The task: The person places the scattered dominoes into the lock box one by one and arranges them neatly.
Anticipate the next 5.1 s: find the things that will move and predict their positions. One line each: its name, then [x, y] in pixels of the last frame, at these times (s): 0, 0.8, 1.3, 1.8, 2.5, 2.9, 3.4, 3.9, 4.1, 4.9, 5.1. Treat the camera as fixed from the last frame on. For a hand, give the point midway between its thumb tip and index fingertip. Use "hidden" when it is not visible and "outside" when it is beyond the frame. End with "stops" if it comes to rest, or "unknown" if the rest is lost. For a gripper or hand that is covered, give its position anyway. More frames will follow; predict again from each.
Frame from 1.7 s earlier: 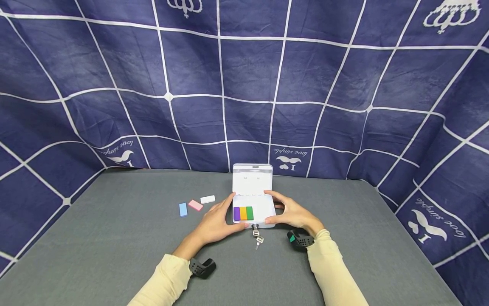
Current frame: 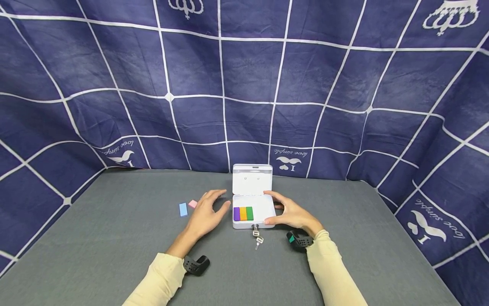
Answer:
white domino: [208, 199] [208, 199] [211, 200] [210, 202] [212, 199] [216, 196] [224, 197] [235, 198] [239, 199] [263, 206] [265, 206]
left hand: [224, 198] [208, 196] [210, 202] [208, 201] [210, 199] [214, 197] [222, 197] [234, 200] [239, 201] [263, 210] [265, 210]

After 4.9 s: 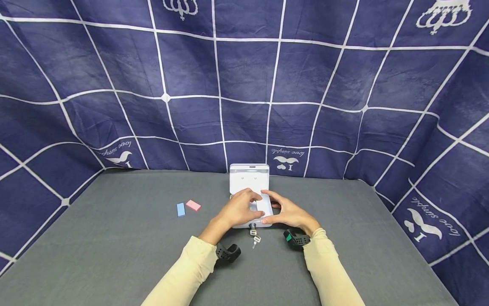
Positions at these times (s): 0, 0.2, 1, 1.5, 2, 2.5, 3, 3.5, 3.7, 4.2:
white domino: [260, 206] [261, 206] [261, 210] [261, 209] [259, 211] [256, 212] stops
left hand: [260, 209] [262, 210] [266, 214] [266, 215] [266, 211] [265, 208] [253, 205] [245, 204] [241, 202] [229, 198]

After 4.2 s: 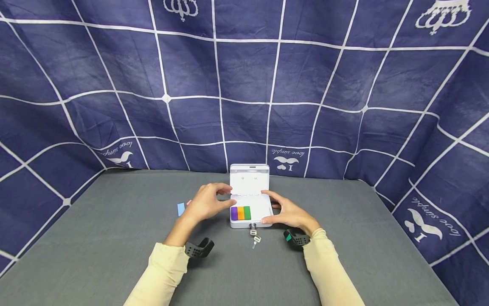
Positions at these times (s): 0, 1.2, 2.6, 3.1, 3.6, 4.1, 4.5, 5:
pink domino: [189, 202] hidden [193, 204] [195, 202] [196, 202] [198, 198] [202, 195] [208, 192]
left hand: [229, 198] [199, 196] [189, 206] [192, 205] [192, 204] [195, 200] [198, 197] [205, 194]

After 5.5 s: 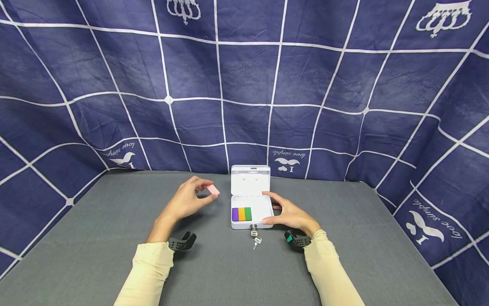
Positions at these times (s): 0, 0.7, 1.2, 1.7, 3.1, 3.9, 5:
pink domino: [213, 190] [217, 187] [219, 187] [221, 186] [240, 196] [248, 201] [258, 209]
left hand: [210, 192] [213, 189] [216, 189] [218, 189] [237, 199] [245, 205] [256, 214]

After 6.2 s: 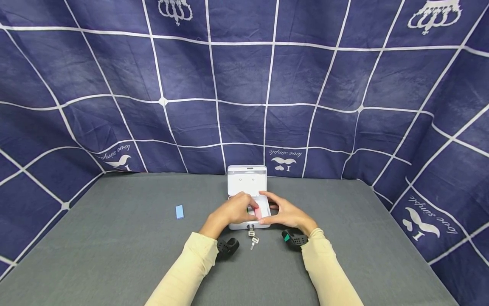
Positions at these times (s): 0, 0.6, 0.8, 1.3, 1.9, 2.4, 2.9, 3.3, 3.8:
left hand: [255, 217] [255, 217] [255, 218] [255, 217] [255, 210] [244, 203] [232, 203] [225, 203] [213, 201]

